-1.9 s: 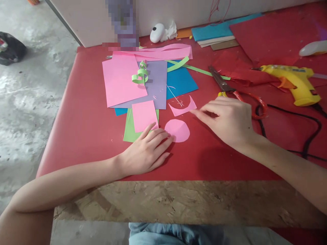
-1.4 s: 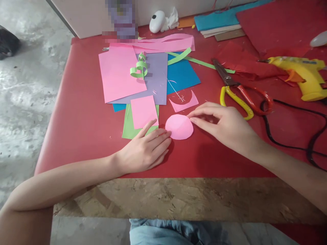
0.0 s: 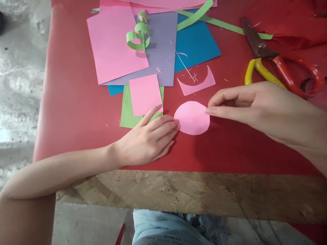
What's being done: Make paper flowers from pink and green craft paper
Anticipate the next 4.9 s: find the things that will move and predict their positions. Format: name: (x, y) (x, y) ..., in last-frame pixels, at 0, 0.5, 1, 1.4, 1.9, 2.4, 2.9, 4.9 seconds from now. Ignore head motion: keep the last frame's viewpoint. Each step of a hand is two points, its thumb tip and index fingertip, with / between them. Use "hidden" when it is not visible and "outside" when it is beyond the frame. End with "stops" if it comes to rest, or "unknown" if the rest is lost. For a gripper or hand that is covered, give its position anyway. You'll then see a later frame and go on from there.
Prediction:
pink paper circle: (192, 118) (190, 118) (201, 110) (205, 107) (207, 116) (207, 109) (206, 109) hidden
left hand: (171, 139)/(180, 129) (171, 139)/(180, 128) (170, 118)/(172, 93) (196, 118)/(181, 141) (199, 132)/(185, 151) (191, 115)/(171, 138) (192, 118)/(171, 138) unknown
right hand: (204, 111)/(205, 115) (204, 112)/(210, 119) (220, 99)/(224, 109) (237, 96)/(240, 107) (235, 98)/(242, 112) (229, 110)/(229, 117) (232, 111)/(237, 123) unknown

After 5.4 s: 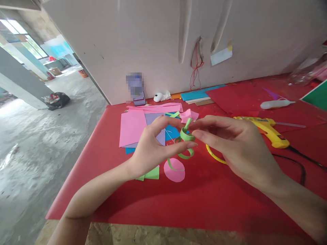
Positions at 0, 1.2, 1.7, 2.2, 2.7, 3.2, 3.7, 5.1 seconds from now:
pink paper flower with green spiral stem: (186, 138) (195, 162) (184, 144) (182, 142) (181, 145) (178, 134) (179, 135) (184, 138)
left hand: (196, 144)/(183, 132) (184, 132)/(194, 130) (180, 128)/(184, 127) (175, 117)/(177, 123) (185, 137)/(191, 124) (175, 128)/(178, 112) (178, 126)/(178, 118) (178, 119)/(180, 123)
right hand: (188, 132)/(185, 128) (184, 138)/(187, 149) (197, 119)/(185, 130) (182, 134)/(184, 135) (180, 135)/(181, 135) (186, 128)/(182, 132) (173, 136)/(180, 138) (180, 131)/(182, 126)

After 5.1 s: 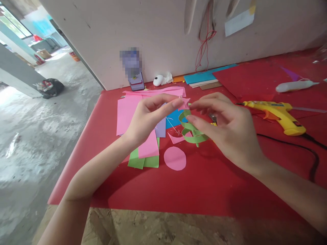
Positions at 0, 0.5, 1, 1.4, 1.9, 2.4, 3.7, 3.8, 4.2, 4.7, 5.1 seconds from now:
pink paper flower with green spiral stem: (190, 124) (214, 120) (203, 130) (201, 135) (201, 135) (199, 134) (193, 129) stops
left hand: (183, 100)/(185, 106) (191, 123)/(209, 107) (199, 146)/(199, 128) (204, 153)/(197, 141) (202, 155)/(198, 140) (202, 153)/(195, 140) (200, 110)/(185, 125) (198, 109)/(187, 124) (197, 110)/(188, 127) (192, 111)/(183, 128) (195, 106)/(183, 127)
right hand: (185, 115)/(187, 110) (208, 112)/(205, 114) (207, 137)/(212, 132) (210, 133)/(219, 139) (207, 135)/(210, 136) unknown

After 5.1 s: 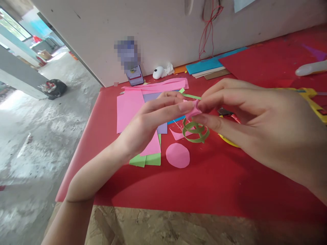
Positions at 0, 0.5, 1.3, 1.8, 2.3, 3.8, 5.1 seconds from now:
pink paper flower with green spiral stem: (195, 124) (186, 124) (175, 140) (178, 151) (177, 154) (170, 156) (174, 156)
left hand: (197, 97)/(184, 123) (197, 97)/(184, 115) (155, 141)/(164, 132) (172, 159)/(173, 142) (177, 157)/(171, 156) (174, 161)/(173, 161) (174, 162)/(176, 160)
right hand: (195, 111)/(194, 115) (182, 121)/(186, 116) (173, 138)/(178, 135) (182, 153)/(183, 149) (180, 158)/(180, 154) (182, 163)/(182, 154) (182, 158)/(179, 152)

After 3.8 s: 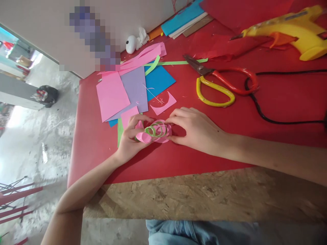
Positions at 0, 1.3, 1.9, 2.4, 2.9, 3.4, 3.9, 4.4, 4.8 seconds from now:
pink paper flower with green spiral stem: (153, 132) (156, 131) (154, 129) (155, 129) (155, 129) (155, 129) (146, 129) (142, 128) (143, 121)
left hand: (156, 136)/(155, 135) (157, 136)/(157, 133) (156, 133)/(156, 127) (157, 133)/(157, 126) (157, 134)/(155, 132) (156, 133)/(155, 134) (155, 137)/(150, 130) (154, 138)/(155, 134) (152, 130)/(151, 124)
right hand: (166, 136)/(166, 127) (165, 131)/(162, 126) (164, 135)/(165, 127) (166, 134)/(164, 126) (166, 134)/(163, 121) (164, 133)/(162, 120) (161, 135)/(156, 129) (157, 137)/(155, 143) (153, 146)/(157, 136)

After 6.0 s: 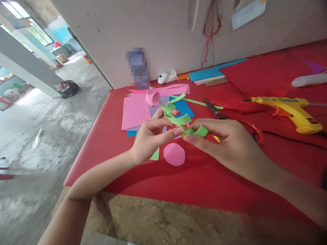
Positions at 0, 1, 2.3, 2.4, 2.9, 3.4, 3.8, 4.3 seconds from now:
pink paper flower with green spiral stem: (175, 115) (173, 117) (169, 113) (167, 112) (167, 116) (165, 122) (165, 138) (169, 143)
left hand: (184, 130)/(183, 130) (182, 133)/(186, 131) (178, 127)/(178, 126) (177, 126)/(177, 127) (178, 128)/(184, 127) (174, 134)/(176, 132) (173, 148)/(173, 144) (171, 150)/(167, 151)
right hand: (178, 135)/(193, 144) (189, 129)/(188, 149) (185, 148)/(180, 144) (178, 151)/(178, 143) (177, 136)/(177, 145) (176, 145)/(177, 141) (175, 146)/(178, 148) (186, 148)/(185, 151)

